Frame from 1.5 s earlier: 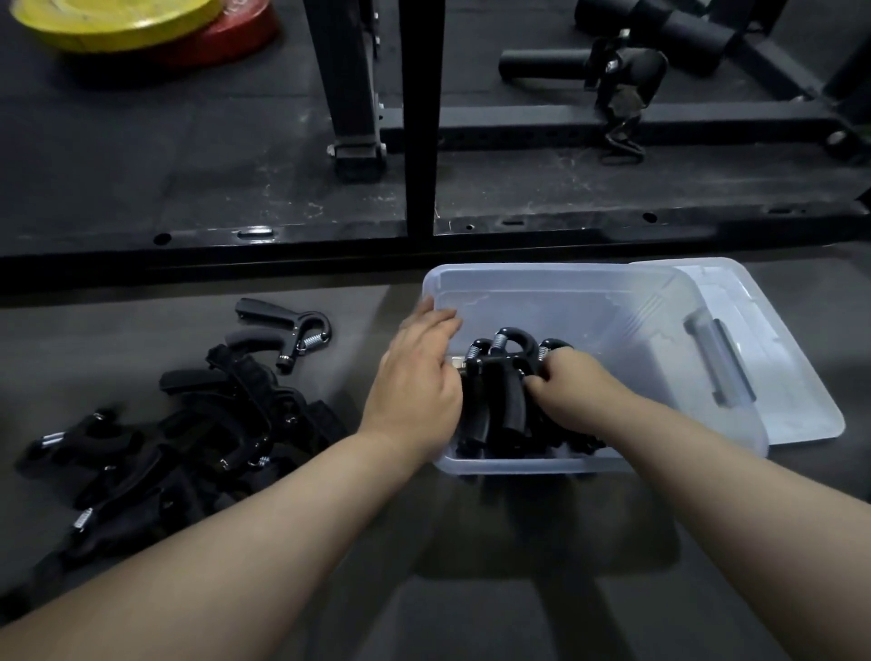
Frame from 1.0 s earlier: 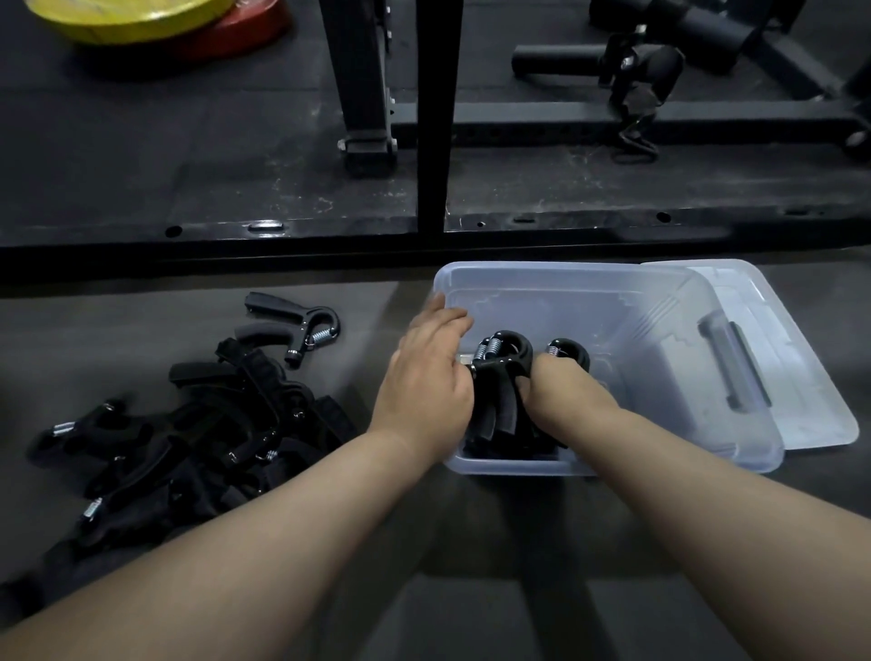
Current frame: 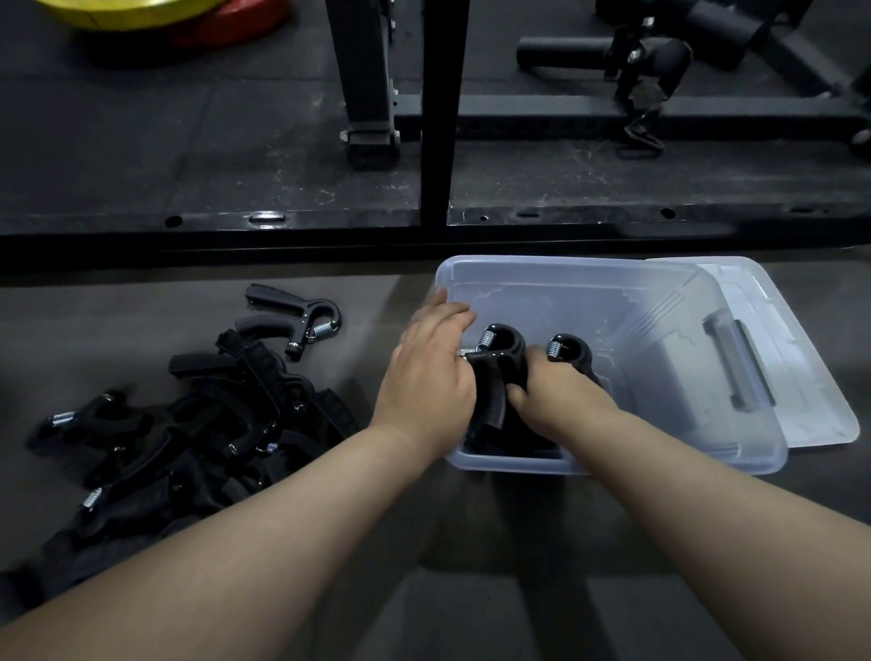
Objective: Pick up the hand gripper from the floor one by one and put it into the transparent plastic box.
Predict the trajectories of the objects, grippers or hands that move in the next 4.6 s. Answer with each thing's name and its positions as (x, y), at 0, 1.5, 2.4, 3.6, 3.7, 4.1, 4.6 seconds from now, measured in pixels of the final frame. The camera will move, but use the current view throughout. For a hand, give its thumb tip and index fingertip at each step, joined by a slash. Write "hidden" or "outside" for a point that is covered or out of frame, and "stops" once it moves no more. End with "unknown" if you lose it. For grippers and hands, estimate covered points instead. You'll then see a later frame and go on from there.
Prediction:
black hand gripper: (298, 319) (298, 319) (298, 319) (324, 349) (326, 349) (321, 291) (337, 286)
left hand: (450, 358)/(470, 311) (453, 357)/(468, 312) (337, 366)/(331, 321) (303, 351)/(308, 335) (304, 346)/(309, 334) (307, 307)/(312, 300) (304, 279)/(346, 288)
right hand: (512, 380)/(523, 364) (510, 355)/(526, 340) (402, 344)/(416, 293) (403, 347)/(413, 297) (402, 346)/(413, 297) stops

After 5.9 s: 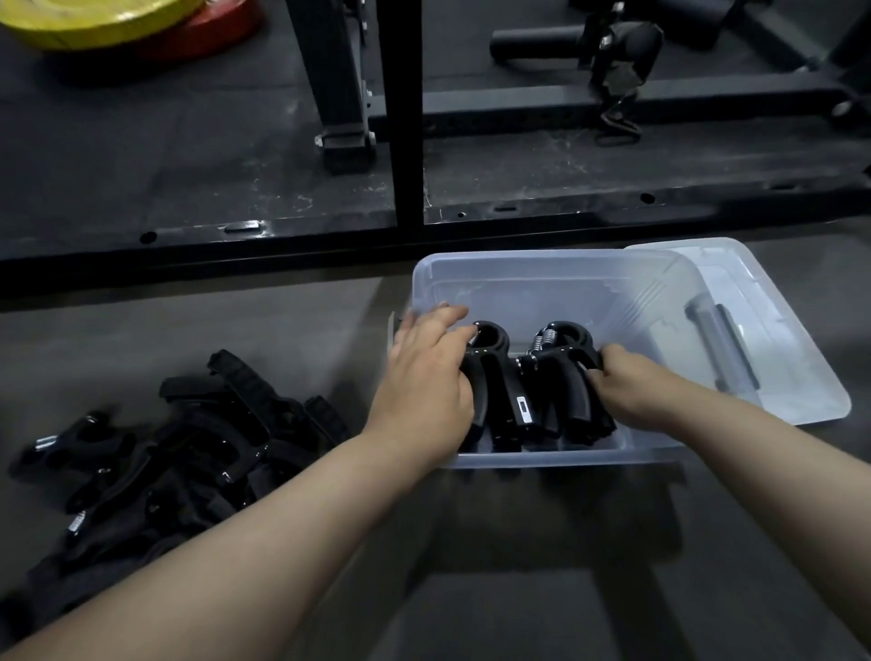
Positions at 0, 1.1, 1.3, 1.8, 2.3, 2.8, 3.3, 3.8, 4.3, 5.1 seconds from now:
black hand gripper: (572, 375) (563, 375) (563, 375) (560, 376) (550, 370) stops
black hand gripper: (256, 403) (256, 403) (256, 403) (256, 403) (256, 403) (256, 403) (268, 399) (280, 394) (283, 402) (335, 320)
left hand: (443, 364)/(470, 320) (449, 369)/(475, 325) (450, 374)/(475, 327) (448, 368)/(473, 325) (436, 356)/(463, 318) (313, 441)/(318, 398) (264, 403)/(253, 363) (274, 384)/(265, 353) (289, 370)/(289, 364) (247, 317)/(269, 329)
right hand: (583, 366)/(597, 369) (580, 389)/(599, 374) (578, 385)/(598, 375) (581, 382)/(593, 378) (574, 346)/(592, 314) (374, 327)/(395, 281) (380, 342)/(396, 294) (383, 344)/(399, 299) (381, 344)/(401, 297) (375, 335)/(392, 301)

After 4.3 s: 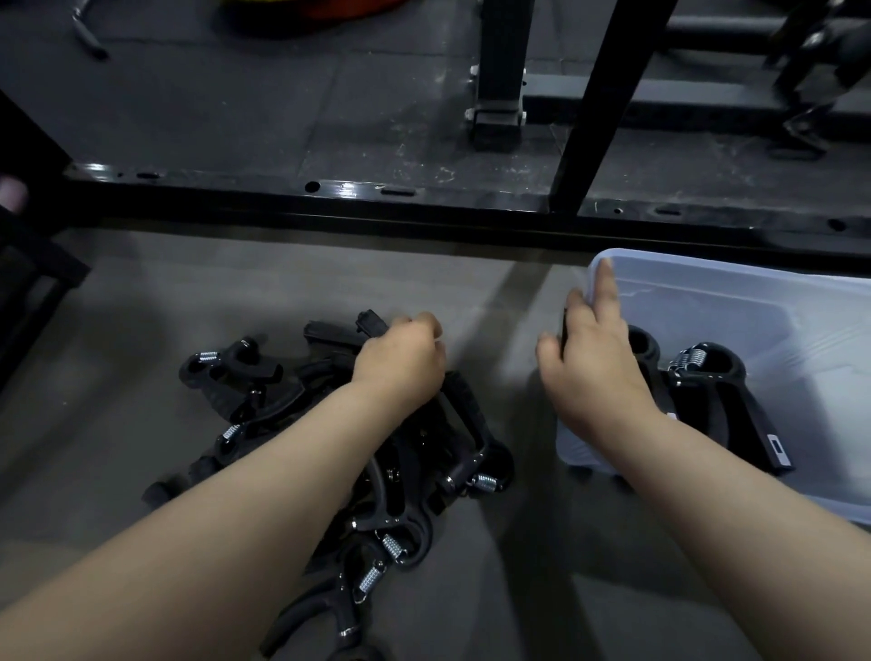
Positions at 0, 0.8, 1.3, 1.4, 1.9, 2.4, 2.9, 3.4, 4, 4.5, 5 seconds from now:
black hand gripper: (415, 365) (496, 296) (523, 260) (563, 260) (635, 292) (711, 267) (708, 282) (719, 332) (663, 368) (659, 373) (662, 377)
left hand: (439, 337)/(434, 331) (427, 279)/(442, 295) (468, 244)/(476, 252) (528, 272)/(526, 265) (629, 373)/(615, 297) (695, 344)/(685, 299) (658, 314)/(666, 305) (604, 341)/(617, 303) (600, 348)/(617, 307) stops
right hand: (551, 330)/(572, 287) (552, 320)/(565, 289) (552, 313)/(556, 295) (572, 297)/(557, 285) (645, 293)/(617, 305) (703, 272)/(670, 275) (709, 291)/(659, 304) (716, 341)/(727, 372) (672, 366)/(688, 380) (664, 397)/(677, 380) (667, 374)/(684, 370)

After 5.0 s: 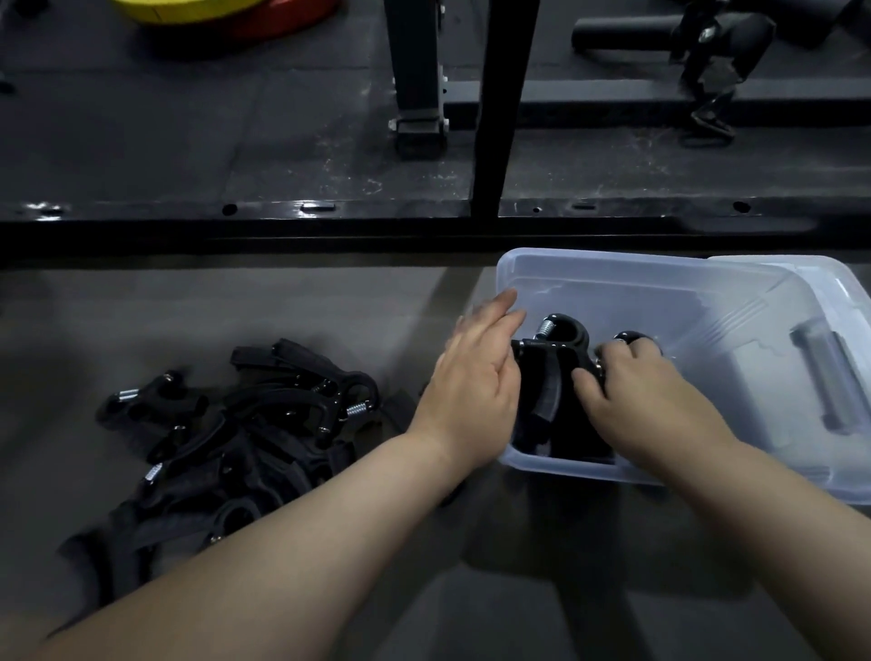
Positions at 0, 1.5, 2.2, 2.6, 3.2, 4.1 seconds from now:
black hand gripper: hidden (405, 381) (404, 315) (478, 293) (621, 339) (570, 361)
left hand: (503, 350)/(520, 309) (396, 397)/(394, 405) (395, 327)/(428, 359) (470, 311)/(484, 362) (512, 354)/(527, 319) (513, 353)/(528, 322)
right hand: (580, 368)/(600, 362) (460, 350)/(477, 296) (464, 324)/(462, 306) (496, 334)/(498, 313) (632, 350)/(629, 348) (585, 368)/(607, 372)

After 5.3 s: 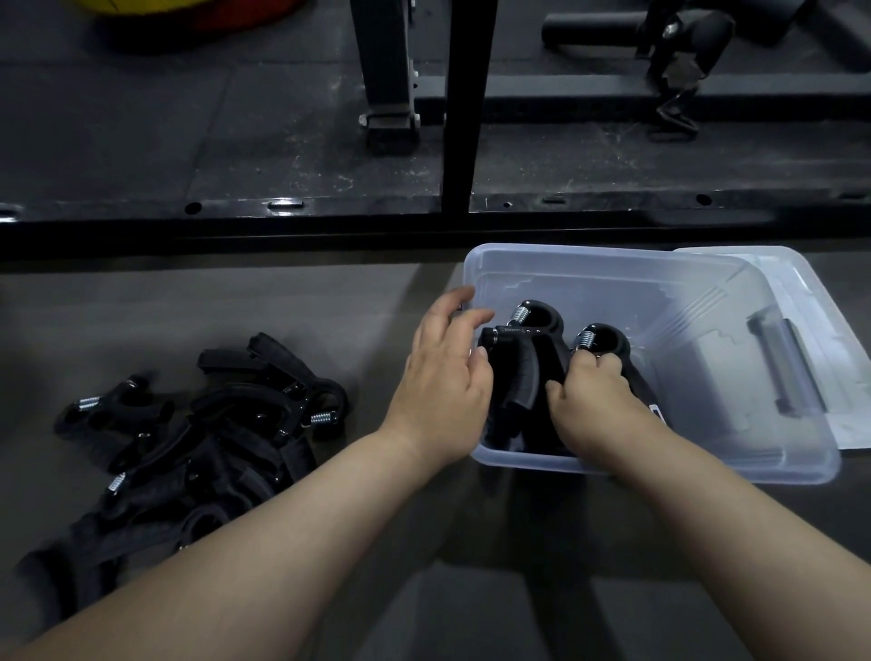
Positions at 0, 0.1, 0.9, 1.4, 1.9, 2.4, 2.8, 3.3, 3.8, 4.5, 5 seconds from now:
black hand gripper: (298, 377) (298, 377) (298, 377) (298, 377) (309, 388) (298, 355) (365, 346) (368, 340) (442, 295) (652, 306) (630, 371)
left hand: (477, 348)/(492, 316) (477, 348)/(492, 316) (474, 351)/(481, 305) (328, 381)/(332, 362) (298, 381)/(306, 345) (282, 350)/(268, 347) (376, 341)/(409, 374) (386, 332)/(424, 356) (466, 310)/(463, 299) (476, 344)/(514, 312) (475, 348)/(514, 325)
right hand: (553, 375)/(576, 367) (553, 375)/(575, 368) (552, 359)/(557, 328) (430, 347)/(446, 298) (430, 348)/(443, 300) (429, 347)/(440, 299) (428, 348)/(436, 300) (432, 340)/(436, 306) (454, 316)/(441, 308) (660, 323)/(650, 335) (662, 365)/(675, 383)

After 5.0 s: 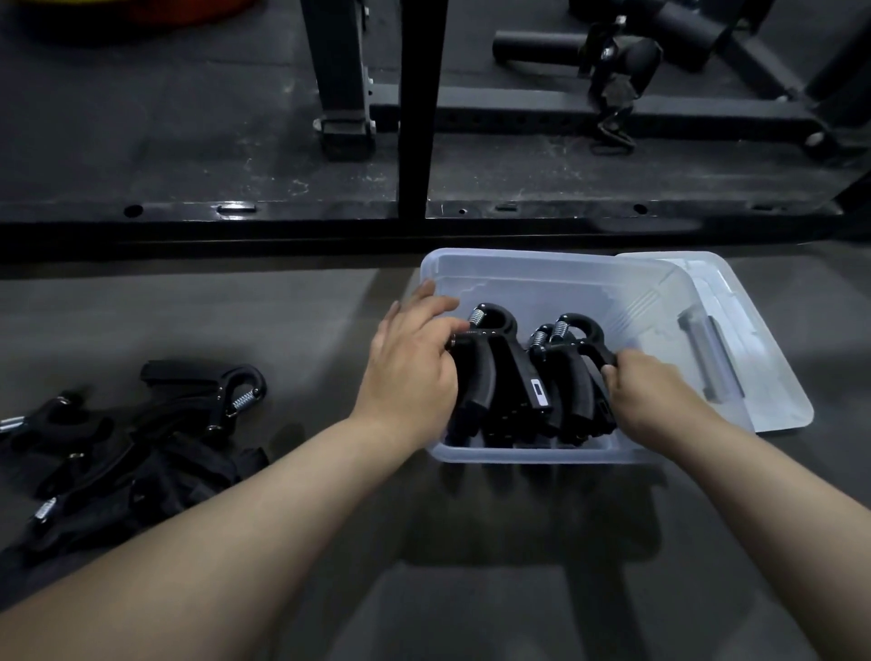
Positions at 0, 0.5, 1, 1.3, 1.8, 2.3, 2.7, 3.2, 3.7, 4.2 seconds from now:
black hand gripper: (578, 368) (565, 368) (565, 369) (564, 368) (564, 369) (560, 362) stops
black hand gripper: (212, 390) (212, 390) (212, 390) (212, 390) (212, 390) (212, 390) (212, 390) (212, 390) (213, 388) (244, 404)
left hand: (432, 350)/(470, 327) (433, 349)/(470, 328) (433, 350)/(469, 328) (433, 350)/(468, 329) (432, 349)/(468, 329) (434, 338)/(442, 281) (432, 341)/(422, 276) (357, 373)/(360, 339) (245, 413)/(215, 394) (260, 421)/(232, 403)
right hand: (607, 361)/(618, 378) (580, 383)/(601, 374) (585, 391)/(598, 379) (583, 399)/(598, 381) (585, 392)/(599, 383) (584, 364)/(595, 358) (458, 325)/(454, 283) (387, 330)/(405, 277) (383, 337)/(397, 298) (385, 339)/(395, 301)

